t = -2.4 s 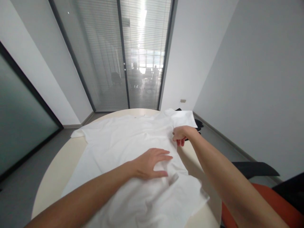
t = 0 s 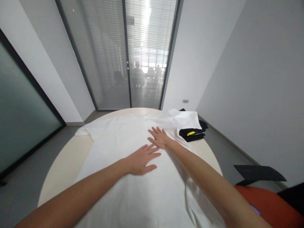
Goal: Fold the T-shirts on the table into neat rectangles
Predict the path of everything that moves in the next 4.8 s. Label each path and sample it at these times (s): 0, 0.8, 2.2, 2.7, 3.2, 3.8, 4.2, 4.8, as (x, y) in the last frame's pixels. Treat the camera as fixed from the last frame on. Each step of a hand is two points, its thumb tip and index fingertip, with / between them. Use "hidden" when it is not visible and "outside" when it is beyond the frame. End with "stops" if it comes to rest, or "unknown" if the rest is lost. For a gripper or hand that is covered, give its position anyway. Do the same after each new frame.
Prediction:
white T-shirt: (141, 165) (140, 163) (136, 158) (136, 157) (137, 157) (139, 156) (139, 157) (137, 154)
left hand: (156, 168)/(162, 156) (119, 134)/(114, 130) (95, 125)/(88, 127) (82, 125)/(75, 122) unknown
right hand: (148, 138)/(149, 130) (163, 134)/(160, 135) (140, 135)/(141, 131) (140, 135)/(141, 131) (140, 135)/(140, 131) (140, 135)/(140, 131) (140, 135)/(140, 131) (126, 122)/(130, 121)

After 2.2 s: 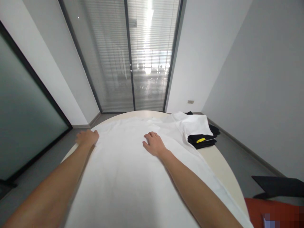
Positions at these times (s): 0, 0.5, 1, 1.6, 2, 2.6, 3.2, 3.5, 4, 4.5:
left hand: (97, 131)/(91, 133) (84, 131)/(78, 128) unknown
right hand: (144, 142)/(145, 137) (144, 142)/(144, 137) (144, 142)/(144, 137) (144, 142)/(144, 137) (144, 142)/(144, 137) (129, 127)/(133, 126) (129, 127)/(128, 124) (125, 129)/(123, 126) (119, 136)/(123, 129) (120, 136)/(123, 129)

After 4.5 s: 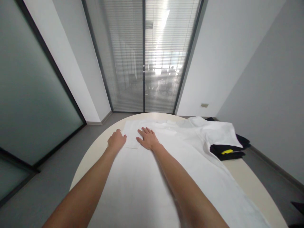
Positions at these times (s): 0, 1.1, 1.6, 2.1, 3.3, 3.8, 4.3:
white T-shirt: (160, 168) (164, 170) (165, 170) (169, 171) (169, 166) (171, 161) (172, 162)
left hand: (125, 135)/(121, 132) (144, 145)/(140, 139) (142, 148)/(140, 144) (154, 156)/(153, 148) (152, 152)/(148, 141) stops
right hand: (137, 138)/(139, 131) (142, 132)/(142, 129) (144, 130)/(143, 131) unknown

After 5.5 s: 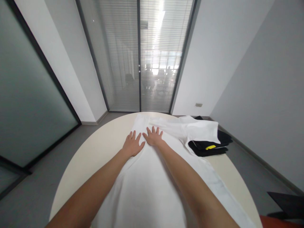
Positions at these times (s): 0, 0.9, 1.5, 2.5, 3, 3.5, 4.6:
white T-shirt: (162, 166) (161, 176) (164, 178) (163, 178) (163, 176) (163, 175) (164, 166)
left hand: (144, 142)/(140, 133) (131, 164)/(124, 162) (135, 223)/(137, 186) outside (146, 158)/(142, 166) (141, 156)/(142, 147) (133, 134)/(135, 135)
right hand: (143, 133)/(148, 128) (143, 151)/(138, 149) (150, 146)/(144, 143) (149, 143)/(145, 142) (147, 146)/(145, 142) (155, 137)/(156, 132) (188, 119)/(191, 119)

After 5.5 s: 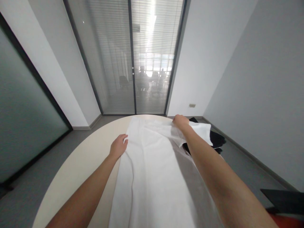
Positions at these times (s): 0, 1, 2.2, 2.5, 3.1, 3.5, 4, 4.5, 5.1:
white T-shirt: (160, 166) (159, 162) (160, 171) (158, 174) (159, 178) (164, 179) (163, 181) (164, 180) (164, 187)
left hand: (126, 140)/(128, 136) (125, 136)/(127, 133) (126, 147)/(126, 141) (124, 151)/(126, 146) (122, 151)/(125, 147) (122, 150)/(124, 146) (127, 153)/(128, 149) (129, 158)/(131, 158) (132, 168)/(127, 181)
right hand: (175, 121)/(175, 120) (169, 116)/(169, 113) (137, 147)/(144, 138) (135, 150)/(138, 147) (120, 226)/(112, 225) (133, 206)/(129, 219) (137, 183)/(138, 180) (157, 171)/(146, 160) (143, 198)/(143, 193)

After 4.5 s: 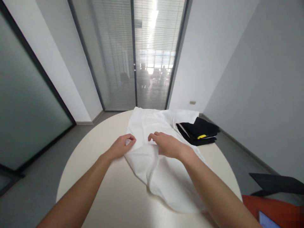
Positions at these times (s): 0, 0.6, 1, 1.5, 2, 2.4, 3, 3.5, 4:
left hand: (135, 141)/(136, 142) (139, 145)/(134, 156) (133, 144)/(134, 140) (137, 149)/(135, 138) (138, 150)/(136, 138) (139, 151)/(135, 138) (140, 153)/(136, 138) (143, 164)/(141, 141) (144, 163)/(142, 143)
right hand: (158, 150)/(149, 141) (149, 163)/(148, 159) (142, 161)/(143, 160) (142, 148)/(145, 151) (144, 151)/(144, 145) (145, 166)/(143, 150) (146, 170)/(147, 164) (147, 147)/(146, 140) (145, 150)/(146, 139)

